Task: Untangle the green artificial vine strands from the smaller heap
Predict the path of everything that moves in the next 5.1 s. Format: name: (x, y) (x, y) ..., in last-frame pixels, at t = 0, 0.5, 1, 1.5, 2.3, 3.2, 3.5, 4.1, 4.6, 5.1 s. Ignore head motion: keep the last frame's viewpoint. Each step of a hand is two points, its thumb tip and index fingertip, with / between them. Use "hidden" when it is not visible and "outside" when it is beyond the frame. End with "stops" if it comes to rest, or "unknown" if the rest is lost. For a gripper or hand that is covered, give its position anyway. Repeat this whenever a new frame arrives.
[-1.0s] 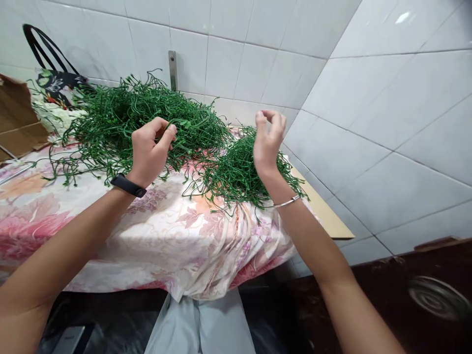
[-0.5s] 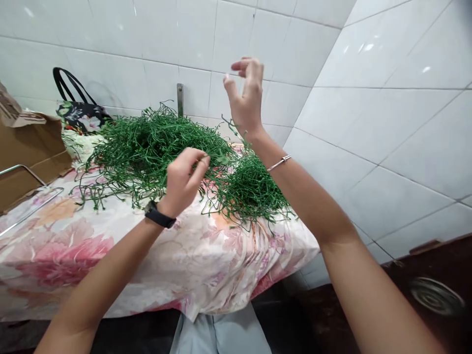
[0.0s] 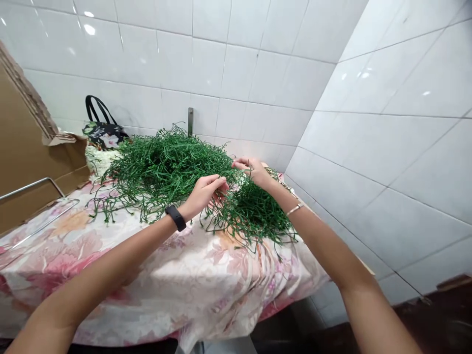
green artificial vine sprig: (230, 182) (236, 186) (226, 190) (229, 193) (225, 200) (217, 205) (184, 182) (218, 191) (190, 149) (214, 199)
left hand: (228, 177)/(229, 189) (227, 179)/(230, 187) (223, 188)/(221, 174) (225, 190)/(221, 180) (220, 198)/(234, 184) (219, 190)/(226, 188) (216, 180)/(216, 167) (217, 176)/(217, 170) (191, 158)/(187, 149) (223, 193)/(220, 189)
right hand: (235, 163)/(233, 167) (252, 178)/(243, 174) (276, 173)/(276, 173) (246, 202)/(245, 205) (230, 196)/(229, 192) (260, 167)/(256, 174) (257, 168)/(251, 168) (245, 179)/(245, 178) (242, 184)/(240, 184) (244, 182)/(238, 178)

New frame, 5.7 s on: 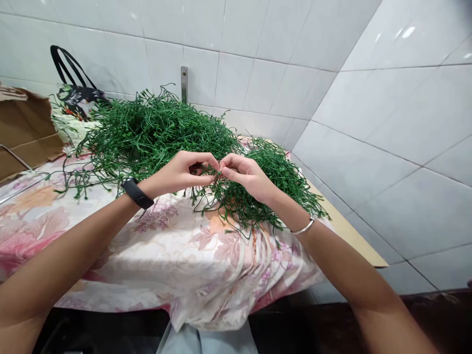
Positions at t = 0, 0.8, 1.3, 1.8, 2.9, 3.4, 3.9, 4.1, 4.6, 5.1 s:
green artificial vine sprig: (212, 179) (210, 184) (213, 190) (212, 192) (212, 190) (199, 195) (206, 191) (209, 189) (211, 192) (216, 191)
left hand: (215, 178)/(218, 173) (217, 181)/(218, 176) (219, 190)/(211, 187) (218, 185)/(211, 187) (217, 181)/(215, 185) (214, 181)/(208, 189) (213, 171)/(220, 176) (210, 171)/(221, 172) (218, 176)/(219, 172) (220, 180)/(217, 184)
right hand: (222, 168)/(222, 170) (217, 179)/(218, 179) (219, 185)/(218, 186) (220, 182)/(222, 183) (220, 180)/(222, 181) (223, 178)/(228, 192) (232, 169)/(236, 176) (227, 175)/(228, 177) (218, 180)/(220, 178) (222, 178)/(222, 177)

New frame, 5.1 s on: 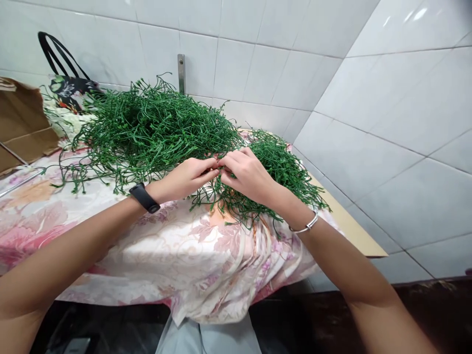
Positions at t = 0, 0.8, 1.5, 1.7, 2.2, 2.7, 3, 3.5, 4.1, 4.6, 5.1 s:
green artificial vine sprig: (216, 183) (210, 170) (214, 171) (216, 172) (213, 172) (214, 172) (214, 171) (215, 174) (216, 175) (207, 176) (203, 173)
left hand: (220, 172)/(217, 176) (203, 153)/(206, 157) (218, 172)/(219, 160) (219, 175)/(220, 161) (218, 173)/(221, 158) (218, 171)/(217, 166) (214, 170)/(216, 167) (215, 172)/(217, 168) (215, 169)/(212, 173) (210, 158)/(207, 165) (198, 147)/(207, 158)
right hand: (222, 170)/(222, 169) (232, 161)/(232, 164) (221, 170)/(223, 172) (222, 171)/(224, 171) (218, 174)/(218, 166) (221, 167)/(223, 168) (219, 169)/(219, 169) (217, 170)/(221, 174) (221, 168)/(231, 179) (235, 155)/(238, 166) (219, 174)/(227, 178)

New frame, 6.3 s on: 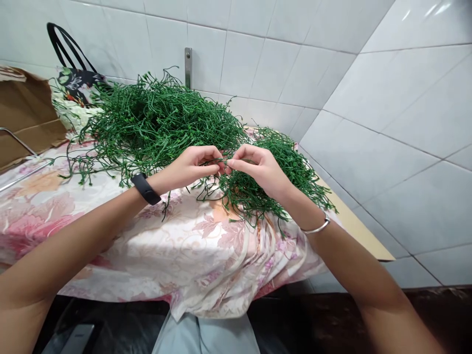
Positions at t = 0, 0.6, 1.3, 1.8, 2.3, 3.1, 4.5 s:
green artificial vine sprig: (221, 167) (223, 173) (218, 189) (215, 190) (205, 173) (206, 176) (225, 184)
left hand: (223, 168)/(228, 168) (224, 168)/(223, 171) (225, 176)/(223, 185) (219, 186)/(207, 192) (203, 146)/(209, 158) (212, 162)/(220, 149) (224, 176)/(217, 178)
right hand: (230, 161)/(237, 164) (227, 166)/(229, 172) (233, 172)/(247, 183) (233, 180)/(251, 188) (251, 151)/(246, 163) (240, 177)/(227, 150) (226, 176)/(234, 184)

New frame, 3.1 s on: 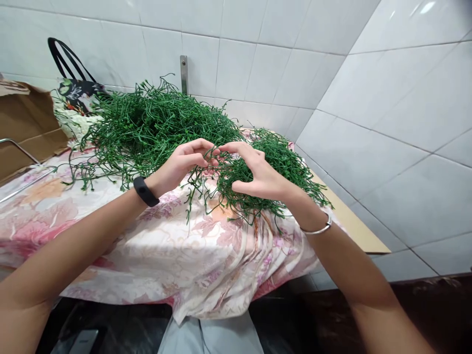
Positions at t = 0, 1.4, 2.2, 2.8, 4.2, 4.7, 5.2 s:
green artificial vine sprig: (202, 177) (222, 185) (200, 174) (205, 172) (213, 171) (217, 170) (220, 172)
left hand: (208, 163)/(215, 151) (220, 177)/(214, 179) (200, 148)/(208, 156) (211, 154)/(221, 149) (212, 160)/(213, 157) (213, 162)/(217, 158) (222, 169)/(219, 164)
right hand: (235, 177)/(222, 151) (222, 176)/(230, 184) (240, 153)/(237, 162) (238, 155)/(241, 161) (232, 163)/(238, 171) (230, 171)/(239, 176) (223, 172)/(226, 161)

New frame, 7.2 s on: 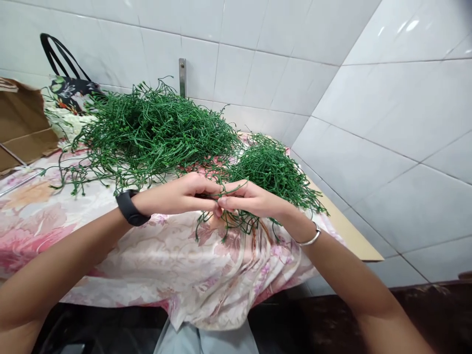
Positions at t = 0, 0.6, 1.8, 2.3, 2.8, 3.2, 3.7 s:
green artificial vine sprig: (219, 203) (218, 208) (213, 212) (218, 199) (221, 195) (217, 192) (224, 183)
left hand: (223, 208)/(215, 214) (216, 222)/(212, 228) (208, 230)/(204, 234) (217, 211)/(205, 211) (223, 201)/(213, 200) (217, 193)/(217, 190) (219, 180)/(218, 176)
right hand: (220, 203)/(219, 215) (222, 214)/(231, 227) (230, 222)/(240, 241) (234, 215)/(225, 225) (228, 204)/(226, 188) (224, 193)/(225, 189) (231, 183)/(233, 182)

